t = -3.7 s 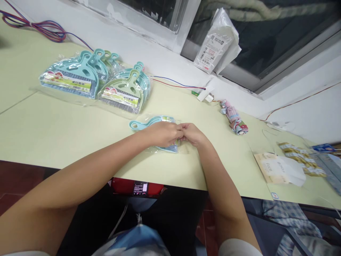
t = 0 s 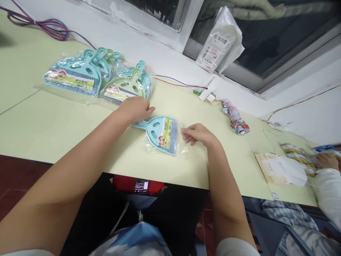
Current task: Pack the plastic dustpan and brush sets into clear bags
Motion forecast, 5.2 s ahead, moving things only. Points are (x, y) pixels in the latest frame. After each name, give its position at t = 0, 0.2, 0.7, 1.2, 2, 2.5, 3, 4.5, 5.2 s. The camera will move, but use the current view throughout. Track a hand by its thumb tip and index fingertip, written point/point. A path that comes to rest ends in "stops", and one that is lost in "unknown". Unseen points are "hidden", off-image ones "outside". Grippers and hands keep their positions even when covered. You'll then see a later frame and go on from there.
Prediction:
light blue plastic dustpan: (159, 133) (159, 133) (159, 132) (159, 132) (159, 133) (137, 132) hidden (119, 94) (119, 94)
light blue hand brush: (158, 132) (158, 132) (158, 131) (158, 131) (158, 132) (135, 129) hidden (120, 92) (120, 92)
clear plastic bag: (165, 136) (165, 135) (165, 135) (165, 135) (165, 136) (143, 136) hidden (118, 98) (118, 98)
colorful paper label card: (166, 133) (165, 133) (165, 132) (165, 132) (165, 133) (143, 132) hidden (115, 107) (115, 107)
left hand: (153, 109)/(144, 114) (145, 119)/(139, 120) (135, 123)/(140, 122) (136, 124)/(139, 122) (138, 125)/(134, 126) (118, 114)/(117, 114) unknown
right hand: (180, 130)/(185, 135) (179, 133)/(182, 135) (180, 133)/(183, 136) (181, 132)/(183, 136) (180, 134)/(184, 137) (175, 140)/(177, 143) (175, 137)/(178, 141) (168, 130)/(171, 133) (170, 130)/(173, 133)

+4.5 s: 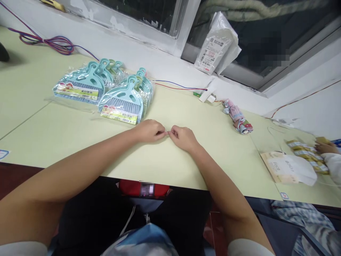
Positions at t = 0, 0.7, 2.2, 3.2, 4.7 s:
light blue plastic dustpan: (123, 102) (123, 102) (124, 103) (164, 133) (160, 128)
light blue hand brush: (124, 100) (124, 100) (125, 102) (163, 130) (159, 126)
clear plastic bag: (121, 106) (121, 106) (123, 107) (165, 136) (161, 132)
colorful paper label card: (119, 114) (119, 114) (120, 115) (172, 145) (195, 139)
left hand: (166, 134)/(157, 138) (165, 133)/(156, 137) (132, 82)/(131, 77) (154, 111)/(153, 111) (149, 109)/(148, 108)
right hand: (171, 133)/(174, 136) (172, 133)/(176, 136) (174, 131)/(175, 134) (190, 117)/(191, 121) (196, 126)/(196, 125)

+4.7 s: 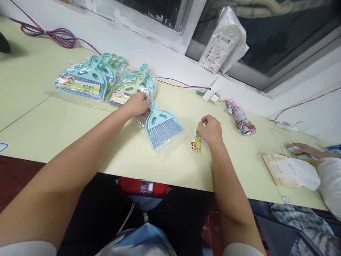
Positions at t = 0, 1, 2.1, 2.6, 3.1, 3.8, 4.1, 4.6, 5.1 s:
light blue plastic dustpan: (161, 126) (169, 117) (177, 116) (190, 112) (197, 110) (182, 117) (172, 128) stops
light blue hand brush: (160, 124) (168, 115) (176, 114) (188, 111) (195, 108) (181, 116) (171, 127) stops
clear plastic bag: (162, 130) (165, 118) (163, 109) (155, 103) (164, 112) (166, 104) (171, 105) stops
left hand: (151, 106)/(150, 105) (153, 101)/(152, 100) (151, 104)/(151, 88) (135, 93)/(134, 82) (146, 102)/(150, 96) (155, 90)/(153, 87) (156, 97)/(156, 102) (164, 108)/(162, 113) (163, 107)/(161, 113)
right hand: (199, 126)/(198, 124) (184, 125)/(181, 123) (189, 120)/(188, 119) (200, 120)/(201, 117) (206, 119)/(209, 115) (196, 121)/(194, 119) (186, 128)/(185, 126) stops

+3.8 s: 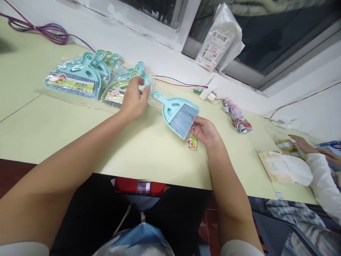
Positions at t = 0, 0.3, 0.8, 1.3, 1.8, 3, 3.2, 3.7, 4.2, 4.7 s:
light blue plastic dustpan: (178, 115) (168, 126) (169, 125) (169, 125) (169, 129) (166, 148) (169, 147) (167, 144) (164, 137) (164, 137)
light blue hand brush: (177, 114) (167, 125) (168, 125) (168, 124) (168, 127) (165, 145) (167, 144) (171, 145) (194, 129) (212, 132)
left hand: (150, 88)/(148, 84) (152, 94)/(151, 100) (159, 106)/(158, 111) (159, 105)/(157, 111) (160, 109)/(152, 117) (165, 125)/(157, 130) (167, 125)/(158, 131) (168, 125)/(157, 128) (162, 120)/(148, 124) (161, 120)/(147, 123)
right hand: (192, 120)/(191, 117) (182, 126)/(181, 124) (182, 127)/(180, 125) (181, 127)/(180, 125) (182, 129)/(181, 125) (163, 138)/(164, 133) (164, 137)/(166, 134) (170, 136)/(171, 133) (196, 124)/(196, 121) (210, 130)/(209, 126)

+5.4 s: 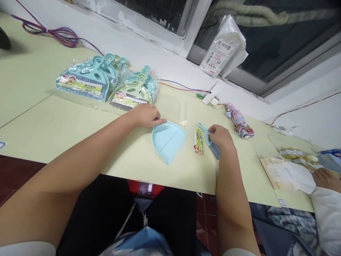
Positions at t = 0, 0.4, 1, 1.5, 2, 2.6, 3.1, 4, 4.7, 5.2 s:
left hand: (166, 121)/(152, 125) (166, 119)/(153, 122) (164, 114)/(154, 119) unknown

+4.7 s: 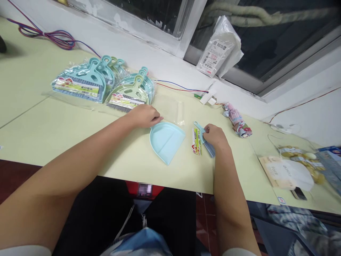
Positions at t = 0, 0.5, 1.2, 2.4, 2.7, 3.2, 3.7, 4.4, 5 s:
light blue hand brush: (205, 139) (205, 139) (204, 136) (200, 135) (200, 135) (196, 134) (174, 139) (166, 144) (167, 141)
left hand: (161, 118)/(151, 123) (161, 118)/(151, 123) (161, 118)/(151, 123) (162, 119)/(151, 123) (161, 119)/(151, 123) (163, 118)/(153, 124) (155, 110)/(144, 117) (161, 129)/(157, 132) (161, 129)/(162, 128)
right hand: (206, 135)/(204, 131) (205, 134)/(204, 131) (204, 130)/(205, 126) (200, 131)/(200, 126) (200, 131)/(200, 127) (195, 129)/(194, 124) (173, 133)/(170, 127) (163, 136)/(159, 131) (164, 135)/(160, 130)

